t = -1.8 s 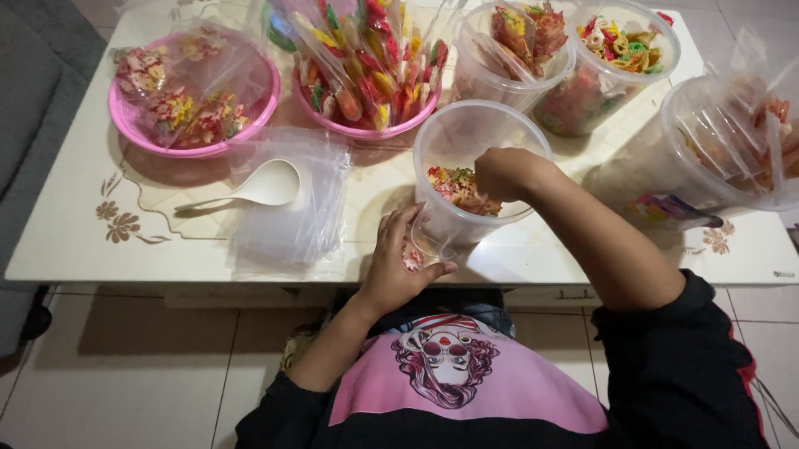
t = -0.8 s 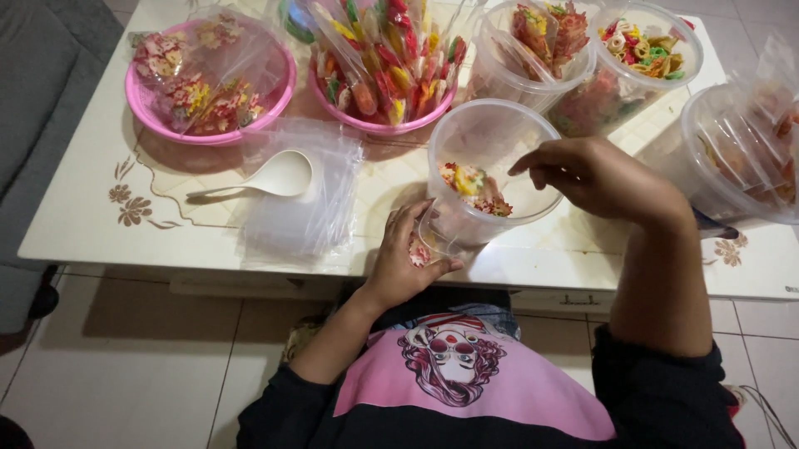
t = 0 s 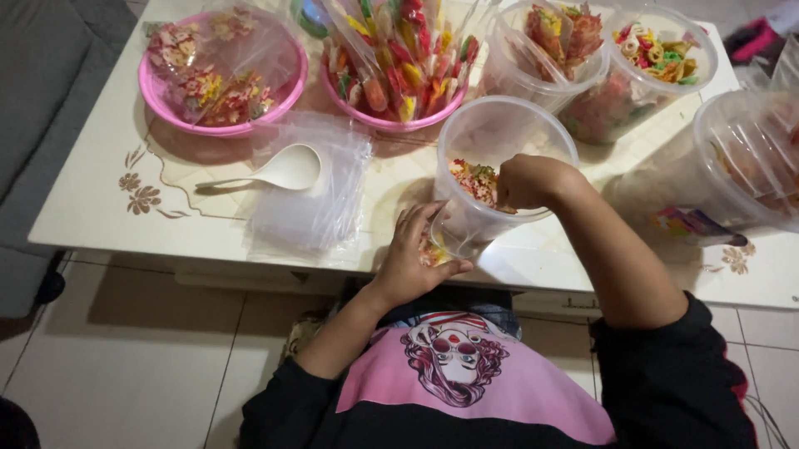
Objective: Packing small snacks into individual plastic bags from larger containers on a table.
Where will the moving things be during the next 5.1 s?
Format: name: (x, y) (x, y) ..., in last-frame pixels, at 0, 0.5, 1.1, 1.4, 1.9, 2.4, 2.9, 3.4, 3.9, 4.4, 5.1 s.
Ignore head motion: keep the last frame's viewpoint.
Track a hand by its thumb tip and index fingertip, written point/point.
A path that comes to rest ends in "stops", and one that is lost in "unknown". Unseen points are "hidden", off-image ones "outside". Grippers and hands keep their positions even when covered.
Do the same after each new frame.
clear plastic spoon: (489, 183) (486, 179) (500, 175) (492, 199) (504, 176) (499, 182) (495, 187) (491, 192) (510, 182) (515, 172) (504, 177)
right hand: (511, 200)/(509, 205) (498, 174)/(491, 174) (541, 177)/(522, 170) (539, 196)/(512, 194) (536, 186)/(519, 183) (510, 176)/(489, 178) (501, 197)/(482, 207) (525, 184)/(516, 196) (570, 186)/(530, 181) (592, 183)/(544, 169) (557, 184)/(525, 173)

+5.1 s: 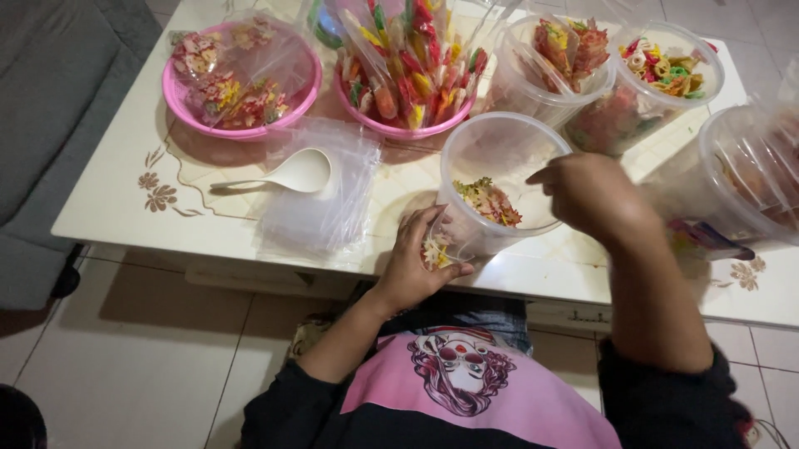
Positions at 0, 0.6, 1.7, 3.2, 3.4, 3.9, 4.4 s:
small clear plastic snack bag: (438, 248) (440, 247) (441, 248) (404, 266) (406, 269) (432, 232) (440, 217)
clear plastic spoon: (512, 187) hidden (497, 199) hidden hidden hidden hidden
left hand: (470, 271)/(443, 210) (471, 274)/(445, 209) (472, 275)/(445, 211) (384, 270)/(422, 195) (356, 286)/(430, 198) (418, 238)/(445, 178) (449, 239)/(439, 207)
right hand: (564, 195)/(533, 183) (507, 202)/(491, 207) (540, 193)/(519, 194) (482, 225)/(474, 205) (461, 235)/(444, 208) (436, 264)/(440, 239) (443, 240)/(450, 221)

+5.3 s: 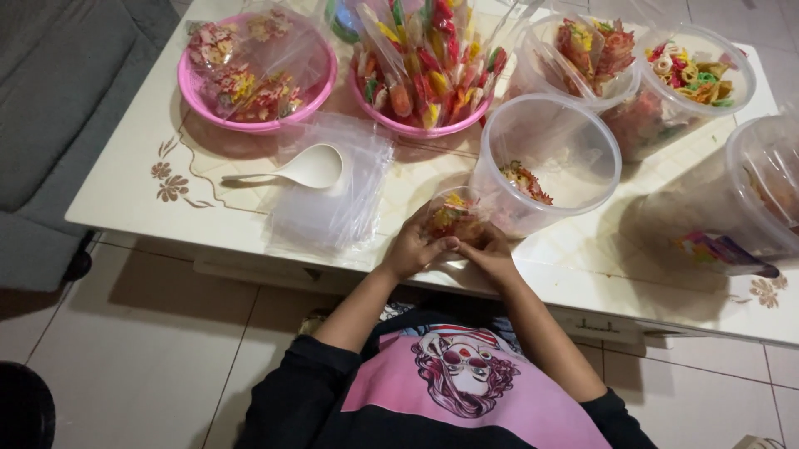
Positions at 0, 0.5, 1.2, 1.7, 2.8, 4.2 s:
left hand: (459, 243)/(450, 200) (457, 241)/(450, 202) (457, 234)/(456, 208) (462, 237)/(460, 214) stops

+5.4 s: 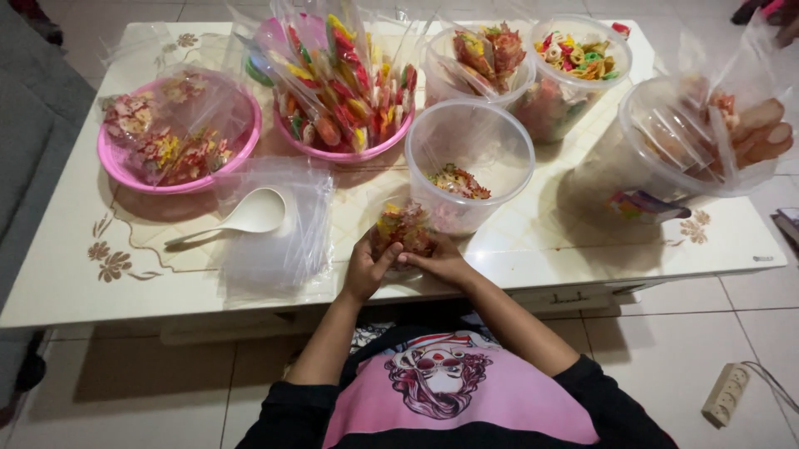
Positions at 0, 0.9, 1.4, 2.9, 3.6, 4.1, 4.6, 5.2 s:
small clear plastic snack bag: (403, 231) (404, 232) (403, 235) (399, 252) stops
right hand: (397, 257)/(401, 238) (399, 258)/(401, 242) (402, 257)/(409, 240) (405, 247)/(407, 238) (399, 248)/(409, 255) stops

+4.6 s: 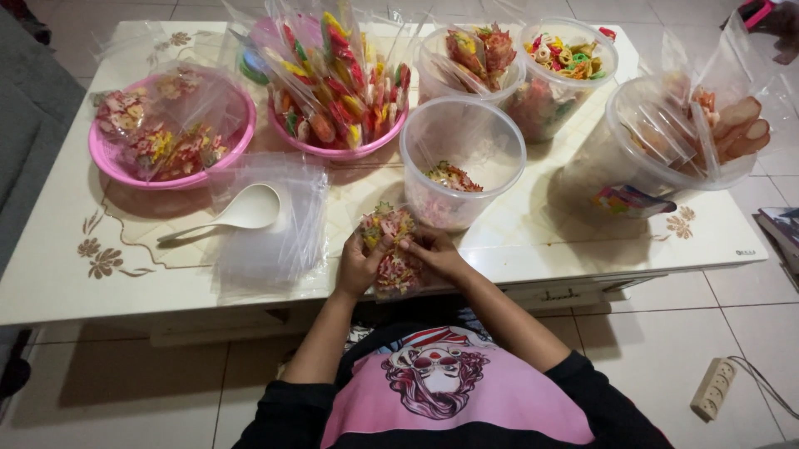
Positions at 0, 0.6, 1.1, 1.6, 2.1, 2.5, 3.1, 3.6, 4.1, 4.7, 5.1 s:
small clear plastic snack bag: (392, 249) (392, 249) (391, 250) (395, 257) (393, 264) (394, 267) (394, 270) (395, 272) (397, 291) (405, 258) (408, 261)
left hand: (392, 240)/(389, 224) (392, 241)/(387, 224) (388, 236)/(387, 228) (400, 242)/(393, 233) (395, 239)/(389, 228) (397, 239)/(391, 232) (393, 236)/(391, 230) (384, 233)/(391, 229) (374, 223)/(393, 230) (387, 230)/(396, 234) (396, 227)/(399, 238)
right hand: (391, 241)/(408, 253) (391, 242)/(407, 253) (394, 244)/(408, 255) (397, 237)/(408, 251) (399, 239)/(409, 254) (396, 238)/(404, 250) (403, 237)/(402, 234) (409, 234)/(404, 233) (403, 231)/(399, 229) (422, 231)/(425, 228) (423, 232)/(430, 236)

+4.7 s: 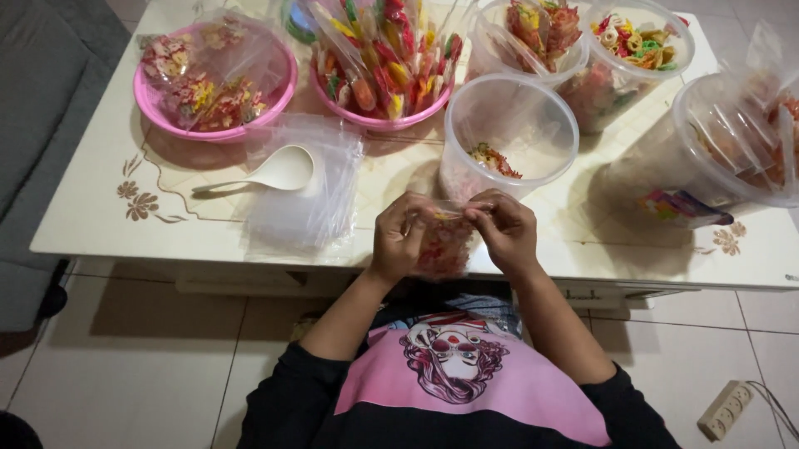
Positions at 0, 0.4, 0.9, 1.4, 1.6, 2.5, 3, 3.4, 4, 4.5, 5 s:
small clear plastic snack bag: (442, 241) (445, 245) (443, 241) (445, 245) (447, 247) (450, 256) (447, 253) (617, 139) (557, 30) (538, 41) (538, 41)
left hand: (429, 210)/(437, 215) (438, 208)/(439, 220) (432, 210)/(428, 220) (440, 217)/(435, 226) (444, 224)/(436, 230) (447, 233)/(443, 239) (441, 230)/(426, 243) (416, 207)/(419, 214) (420, 215)/(419, 221) (352, 186)/(353, 186) (292, 124)/(311, 97)
right hand: (463, 215)/(466, 212) (466, 217)/(471, 222) (459, 224)/(462, 214) (460, 225)/(463, 224) (459, 226)/(463, 224) (455, 235)/(456, 230) (463, 240)/(462, 226) (697, 163)/(694, 161) (558, 68)/(600, 3) (511, 218)/(514, 218) (475, 226)/(474, 228)

